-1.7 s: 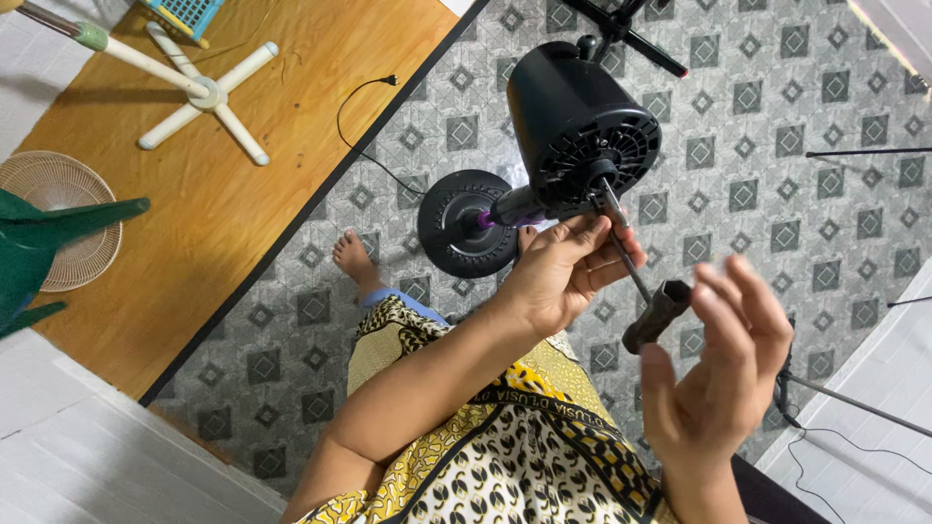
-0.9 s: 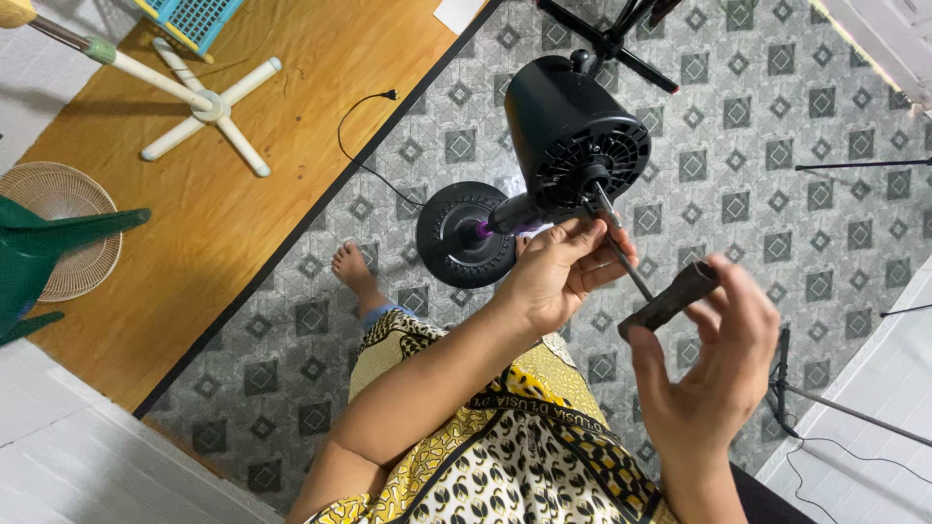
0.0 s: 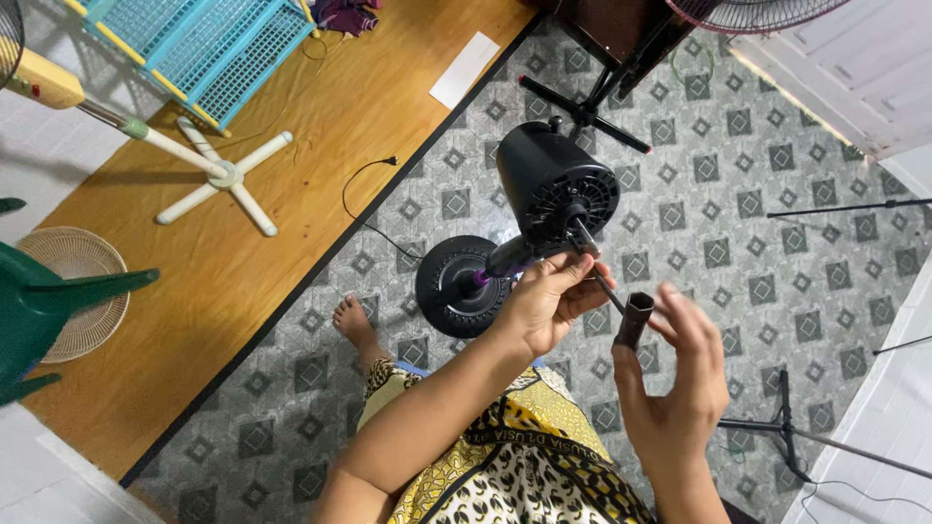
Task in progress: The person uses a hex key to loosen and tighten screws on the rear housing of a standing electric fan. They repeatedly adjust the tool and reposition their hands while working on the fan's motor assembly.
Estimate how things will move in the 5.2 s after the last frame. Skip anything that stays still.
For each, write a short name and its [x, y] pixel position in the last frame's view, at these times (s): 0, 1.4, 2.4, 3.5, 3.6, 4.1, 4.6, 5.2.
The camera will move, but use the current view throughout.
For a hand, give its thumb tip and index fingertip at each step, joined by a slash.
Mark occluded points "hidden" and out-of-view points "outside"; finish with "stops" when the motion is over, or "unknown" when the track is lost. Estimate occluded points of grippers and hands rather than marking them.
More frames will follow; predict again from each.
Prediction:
black T-handle hex key tool: [626, 311] [675, 325] [667, 328] [666, 361] [654, 367] [651, 352] [644, 284] [626, 271]
left hand: [585, 257]/[594, 261] [588, 288]/[608, 283] [502, 268]/[494, 226] [543, 254]/[538, 226] [541, 252]/[532, 221] [535, 262]/[524, 239] [459, 200]/[474, 185] [557, 215]/[579, 151]
right hand: [627, 338]/[662, 296] [674, 329]/[703, 289] [682, 372]/[701, 356] [678, 361]/[672, 334] [664, 363]/[656, 333] [651, 361]/[647, 314] [637, 289]/[637, 265] [618, 272]/[617, 251]

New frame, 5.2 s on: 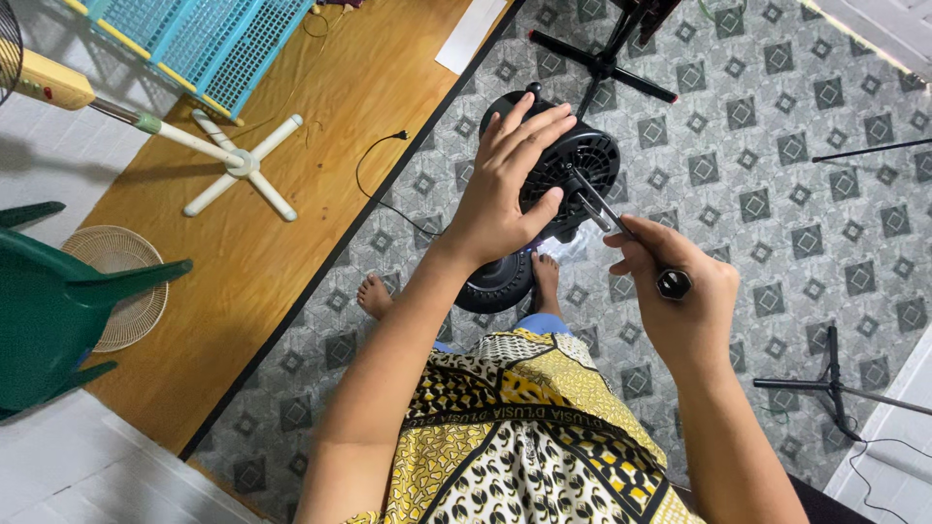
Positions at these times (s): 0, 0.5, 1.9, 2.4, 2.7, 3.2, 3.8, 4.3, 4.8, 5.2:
black T-handle hex key tool: [636, 243] [633, 241] [654, 219] [681, 173] [673, 202] [635, 226] [627, 226] [639, 211] [626, 210] [623, 217]
left hand: [558, 191]/[573, 119] [563, 189]/[574, 124] [568, 174]/[574, 142] [557, 173]/[542, 113] [558, 171]/[554, 121] [557, 168]/[553, 127] [555, 165]/[550, 126] stops
right hand: [628, 244]/[625, 222] [623, 245]/[620, 225] [658, 223]/[682, 147] [705, 201]/[680, 156] [676, 264]/[654, 204] [661, 244]/[611, 225] [656, 255]/[635, 226] [660, 259]/[633, 234] [666, 239]/[618, 206] [649, 228]/[628, 211]

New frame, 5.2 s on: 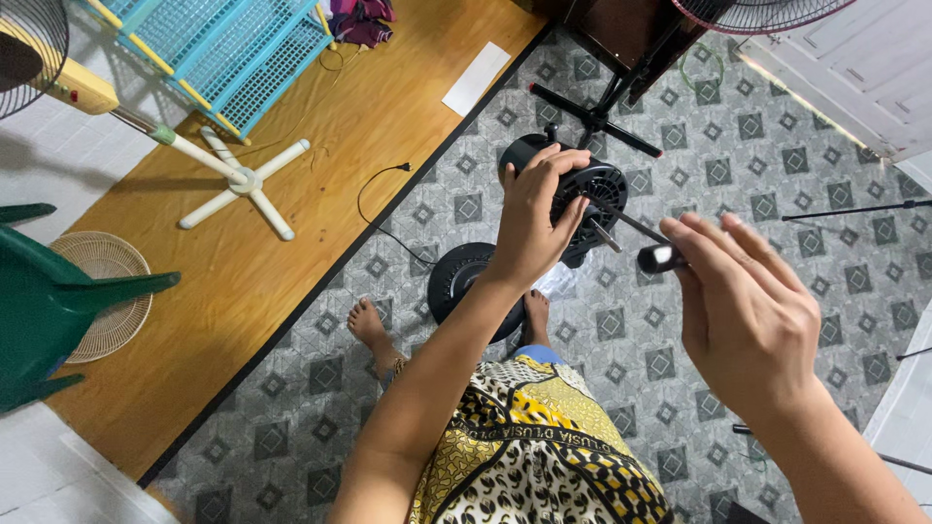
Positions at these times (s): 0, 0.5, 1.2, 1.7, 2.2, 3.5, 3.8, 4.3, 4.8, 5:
right hand: [685, 258]/[670, 240] [688, 279]/[659, 252] [684, 272]/[662, 246] [699, 280]/[660, 250] [698, 263]/[684, 249] [691, 269]/[657, 236] [682, 262]/[669, 250] [696, 268]/[658, 227] [694, 253]/[685, 223] [696, 270]/[662, 238]

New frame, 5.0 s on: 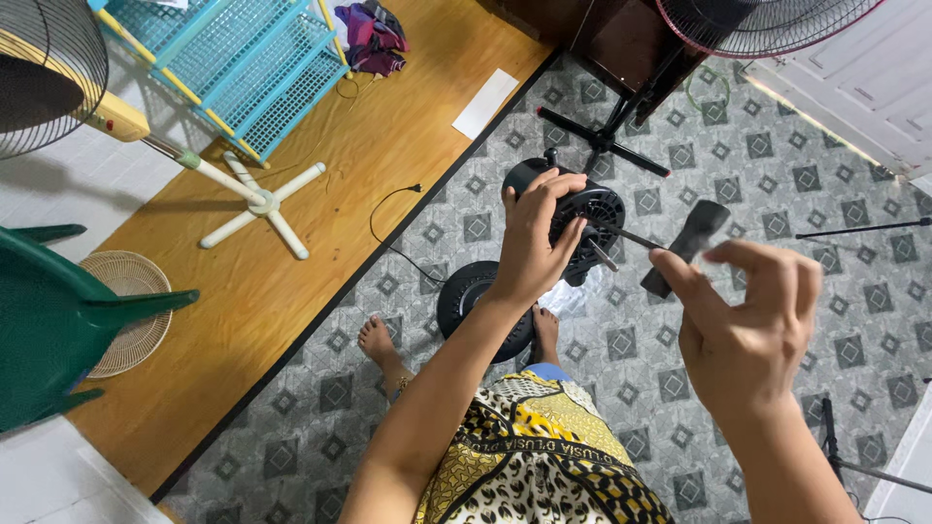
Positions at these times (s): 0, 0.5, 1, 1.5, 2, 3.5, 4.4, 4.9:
black T-handle hex key tool: [670, 252] [667, 251] [658, 261] [647, 257] [663, 264] [637, 243] [635, 277] [662, 283]
right hand: [694, 284]/[659, 253] [666, 282]/[662, 264] [687, 285]/[647, 261] [674, 273]/[676, 258] [680, 297]/[654, 265] [648, 284]/[651, 241] [669, 301]/[668, 282] [670, 318]/[646, 285]

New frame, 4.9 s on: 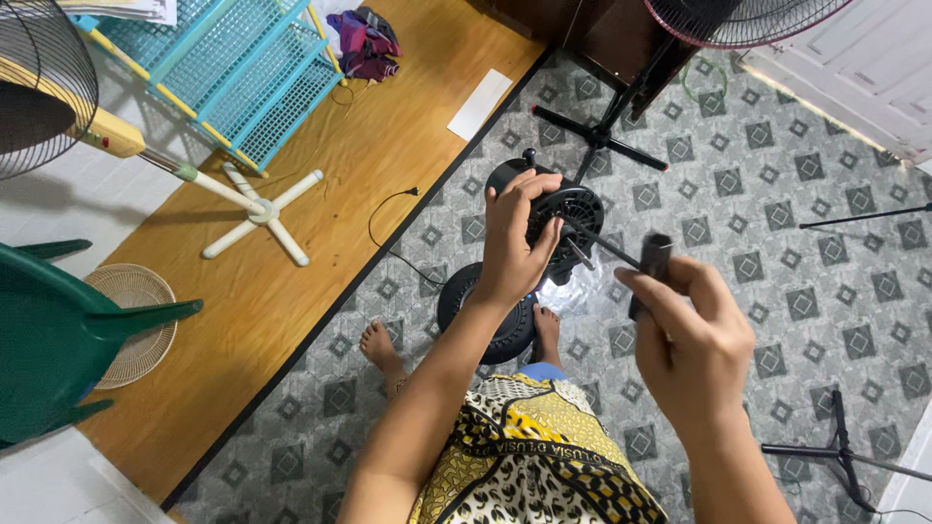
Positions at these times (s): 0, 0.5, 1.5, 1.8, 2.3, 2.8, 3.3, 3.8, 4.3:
black T-handle hex key tool: [642, 266] [635, 222] [584, 151] [587, 129] [625, 149] [588, 174] [569, 152] [681, 168] [637, 287]
right hand: [652, 301]/[626, 269] [638, 218]/[644, 187] [590, 140]/[562, 110] [582, 131]/[557, 96] [629, 147]/[608, 113] [600, 174]/[566, 142] [562, 143]/[550, 120] [664, 176]/[687, 142] [629, 292]/[635, 275]

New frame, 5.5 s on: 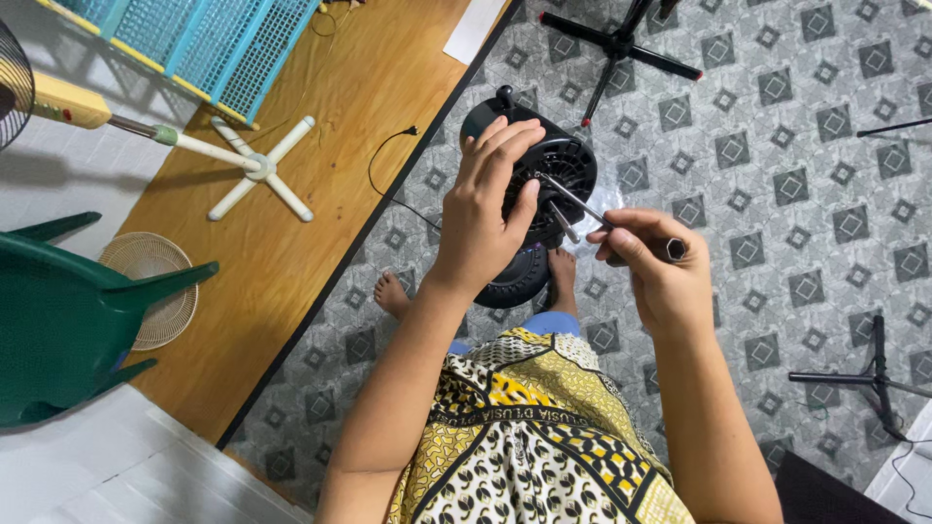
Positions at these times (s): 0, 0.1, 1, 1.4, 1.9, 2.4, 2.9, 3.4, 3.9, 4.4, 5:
black T-handle hex key tool: [615, 229] [616, 230] [608, 243] [599, 237] [574, 225] [615, 241] [612, 219] [581, 220] [624, 235] [611, 260] [624, 251]
left hand: [535, 179]/[536, 131] [533, 179]/[537, 132] [534, 175]/[539, 136] [533, 171]/[538, 135] [537, 176]/[542, 157] [535, 174]/[547, 158] [552, 187]/[558, 169] [559, 184]/[546, 154] [558, 196]/[560, 168] [569, 207]/[582, 182] [573, 237]/[598, 223]
right hand: [614, 233]/[610, 215] [616, 239]/[613, 220] [606, 247]/[606, 230] [594, 245]/[594, 224] [621, 244]/[642, 249] [605, 263]/[596, 195] [639, 261]/[589, 200] [618, 255]/[619, 206] [644, 278]/[612, 223] [638, 294]/[640, 252] [633, 284]/[608, 244]

